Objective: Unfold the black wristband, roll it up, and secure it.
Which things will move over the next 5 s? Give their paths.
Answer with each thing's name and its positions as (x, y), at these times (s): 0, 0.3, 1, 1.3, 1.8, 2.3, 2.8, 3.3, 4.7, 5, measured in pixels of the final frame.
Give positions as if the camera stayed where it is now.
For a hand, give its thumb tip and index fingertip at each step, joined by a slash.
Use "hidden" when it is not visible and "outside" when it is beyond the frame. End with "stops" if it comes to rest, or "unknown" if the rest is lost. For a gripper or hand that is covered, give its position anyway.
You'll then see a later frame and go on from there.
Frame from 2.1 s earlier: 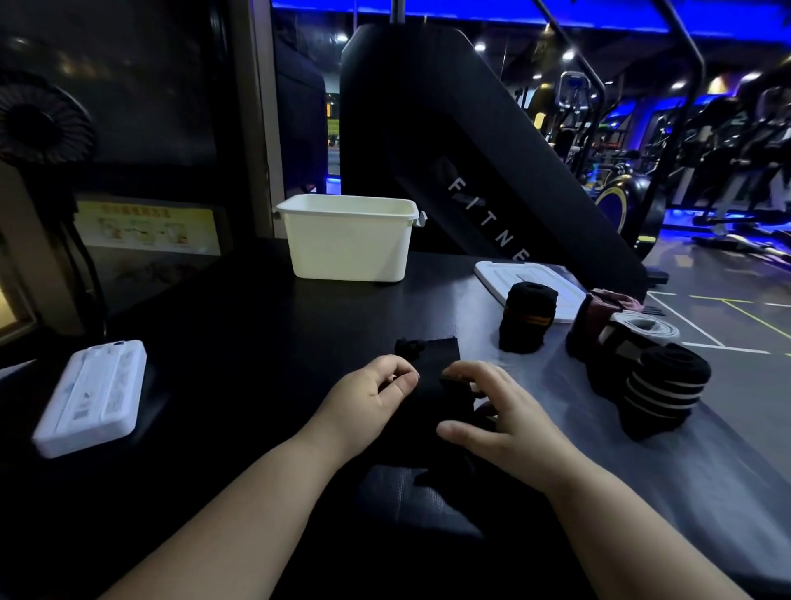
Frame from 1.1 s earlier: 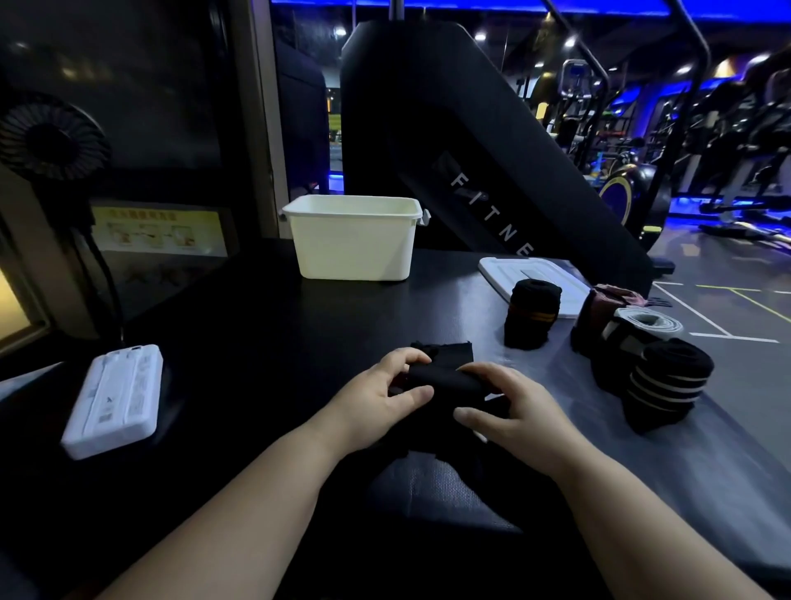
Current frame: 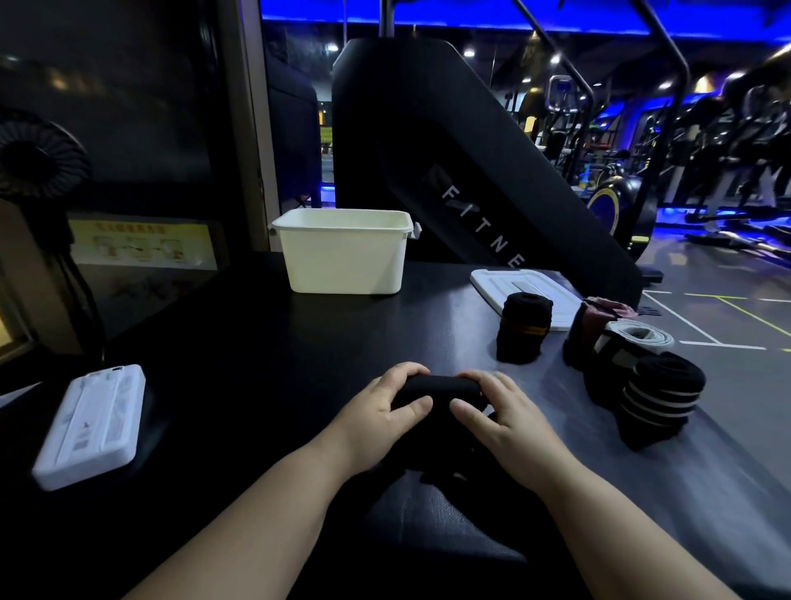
plain black wristband: (438, 397) (439, 400) (443, 381) (455, 354) (443, 339) (448, 350) (452, 359) stops
left hand: (429, 396)/(433, 369) (432, 387)/(426, 365) (428, 383)/(402, 388) (453, 360)/(437, 325) (439, 363)/(449, 321) (458, 378)/(467, 337) (449, 318)/(452, 356) (445, 310)/(461, 325) (458, 380)/(460, 332) (456, 376)/(458, 337)
right hand: (448, 403)/(447, 376) (442, 428)/(447, 375) (448, 380)/(463, 365) (457, 377)/(470, 353) (446, 341)/(453, 325) (464, 313)/(465, 336) (465, 315)/(463, 332) (463, 314)/(465, 319) (490, 317)/(480, 324) (496, 313)/(501, 323)

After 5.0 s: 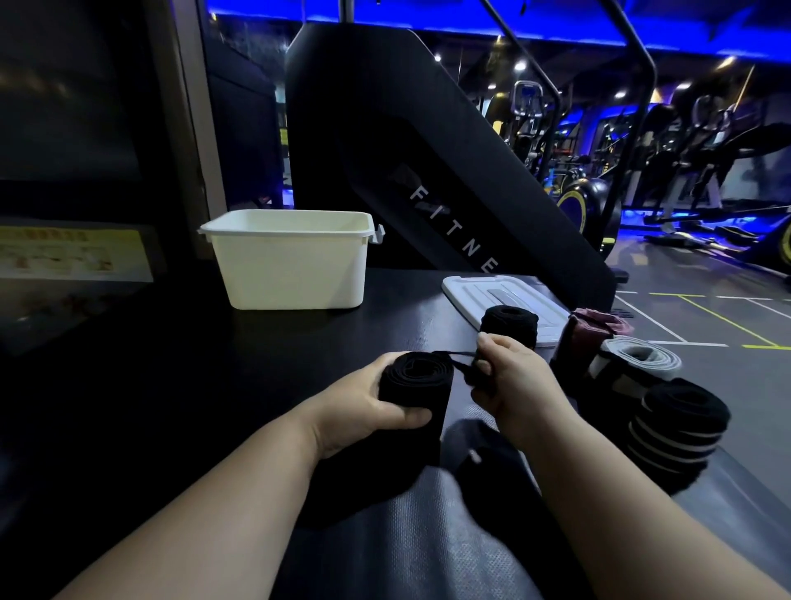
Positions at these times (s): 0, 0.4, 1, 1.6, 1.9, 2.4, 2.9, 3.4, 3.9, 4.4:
plain black wristband: (417, 393) (403, 383) (404, 385) (408, 387) (407, 384) (407, 382) (405, 392) (404, 380) stops
left hand: (426, 421)/(428, 366) (426, 416)/(416, 347) (424, 427)/(415, 359) (426, 429)/(421, 363) (434, 420)/(418, 360) (421, 414)/(418, 355) (419, 424)/(418, 358) (433, 414)/(407, 352) (425, 403)/(418, 347) (411, 407)/(402, 346)
right hand: (474, 334)/(480, 347) (446, 366)/(436, 355) (437, 369)/(447, 373) (469, 328)/(477, 342) (439, 359)/(450, 373) (420, 375)/(444, 384) (418, 374)/(443, 395) (419, 387)/(433, 399) (425, 374)/(439, 389) (430, 368)/(428, 400)

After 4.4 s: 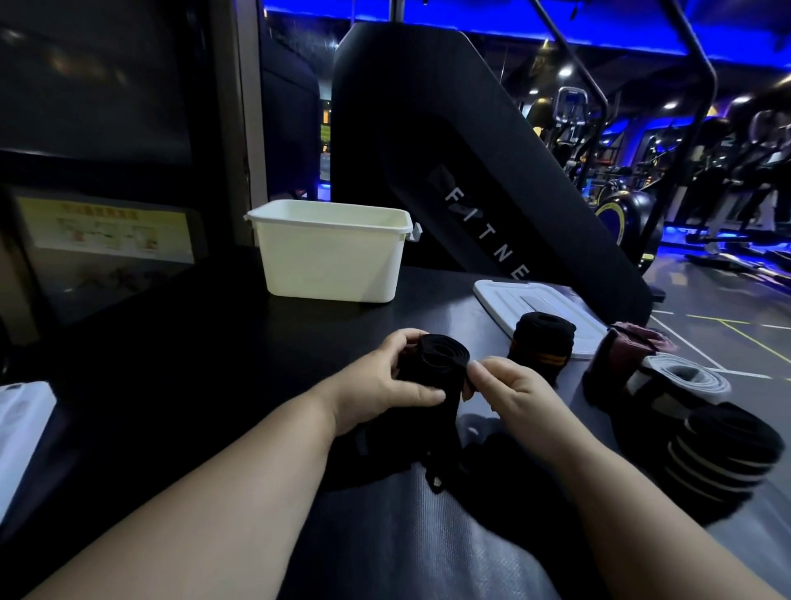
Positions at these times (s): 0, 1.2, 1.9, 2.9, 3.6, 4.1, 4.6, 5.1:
plain black wristband: (434, 374) (435, 376) (434, 370) (437, 376) (436, 374) (444, 372) (449, 369) (459, 374)
left hand: (444, 402)/(437, 342) (430, 367)/(440, 353) (411, 361)/(412, 352) (426, 396)/(432, 350) (408, 371)/(420, 367) (440, 355)/(417, 351) (443, 396)/(440, 340) (428, 367)/(437, 359)
right hand: (465, 366)/(460, 397) (450, 384)/(447, 402) (461, 388)/(440, 370) (453, 391)/(457, 335) (451, 378)/(451, 354) (452, 377)/(462, 372) (447, 397)/(478, 350) (450, 399)/(467, 347)

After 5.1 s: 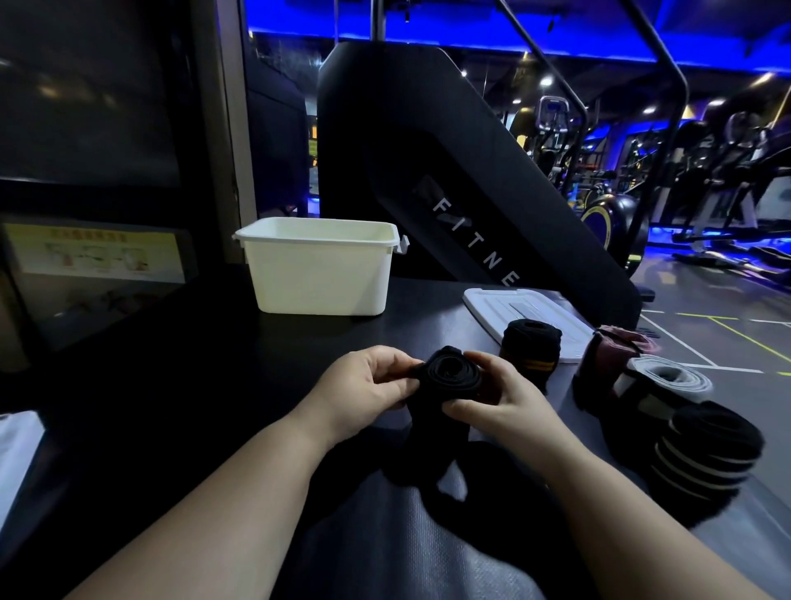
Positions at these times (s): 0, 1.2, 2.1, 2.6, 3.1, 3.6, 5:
plain black wristband: (447, 386) (446, 406) (450, 407) (460, 397) (448, 404) (447, 404) (450, 388)
left hand: (417, 380)/(425, 372) (413, 377)/(416, 366) (409, 375)/(396, 388) (425, 402)/(424, 405) (430, 392)/(427, 393) (437, 400)/(421, 396) (433, 400)/(422, 390)
right hand: (439, 411)/(455, 358) (460, 443)/(443, 375) (446, 429)/(444, 382) (433, 416)/(461, 367) (463, 431)/(454, 364) (448, 436)/(442, 379) (442, 391)/(451, 357)

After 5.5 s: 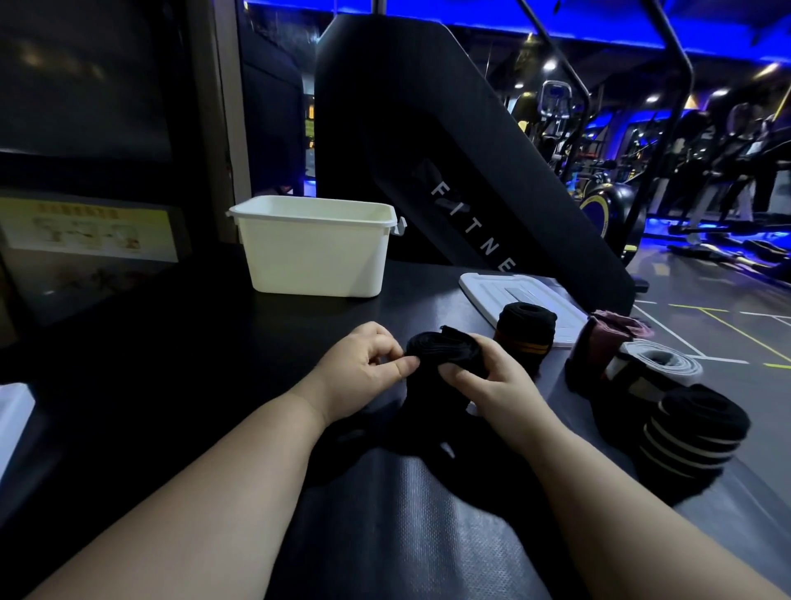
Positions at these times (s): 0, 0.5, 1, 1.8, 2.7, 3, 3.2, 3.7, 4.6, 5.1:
plain black wristband: (441, 365) (438, 371) (437, 374) (438, 374) (442, 376) (446, 374) (450, 372) (512, 369) (538, 360) (536, 358)
left hand: (417, 360)/(402, 373) (424, 373)/(430, 324) (433, 372)/(442, 352) (432, 390)/(435, 326) (429, 401)/(434, 352) (440, 402)/(440, 353) (441, 410)/(440, 344) (497, 395)/(498, 336) (519, 372)/(513, 352) (454, 345)/(453, 352)
right hand: (437, 368)/(443, 339) (437, 403)/(445, 347) (431, 422)/(434, 352) (435, 421)/(439, 337) (444, 417)/(440, 344) (447, 416)/(444, 344) (454, 417)/(453, 332) (511, 410)/(527, 385) (546, 390)/(553, 374) (493, 361)/(506, 380)

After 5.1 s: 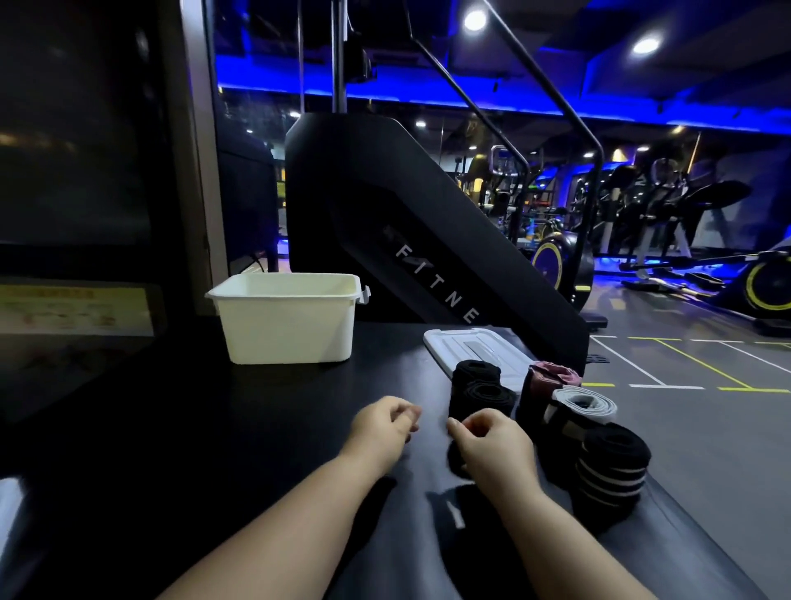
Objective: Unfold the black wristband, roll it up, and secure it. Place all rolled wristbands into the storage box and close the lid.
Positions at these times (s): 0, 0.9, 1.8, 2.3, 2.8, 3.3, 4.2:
white plastic storage box: (288, 318) (288, 314) (282, 336) (274, 370) (271, 366) (282, 324) (298, 376)
left hand: (414, 406)/(415, 411) (245, 328)/(226, 331) (209, 345)/(214, 334) (143, 352)/(176, 379) (164, 352)/(165, 369) (178, 390)/(168, 384) (204, 449)/(184, 452)
right hand: (447, 418)/(459, 434) (333, 342)/(353, 336) (338, 346)/(354, 343) (361, 387)/(368, 371) (372, 336)/(372, 356) (376, 380)/(378, 364) (373, 435)/(398, 412)

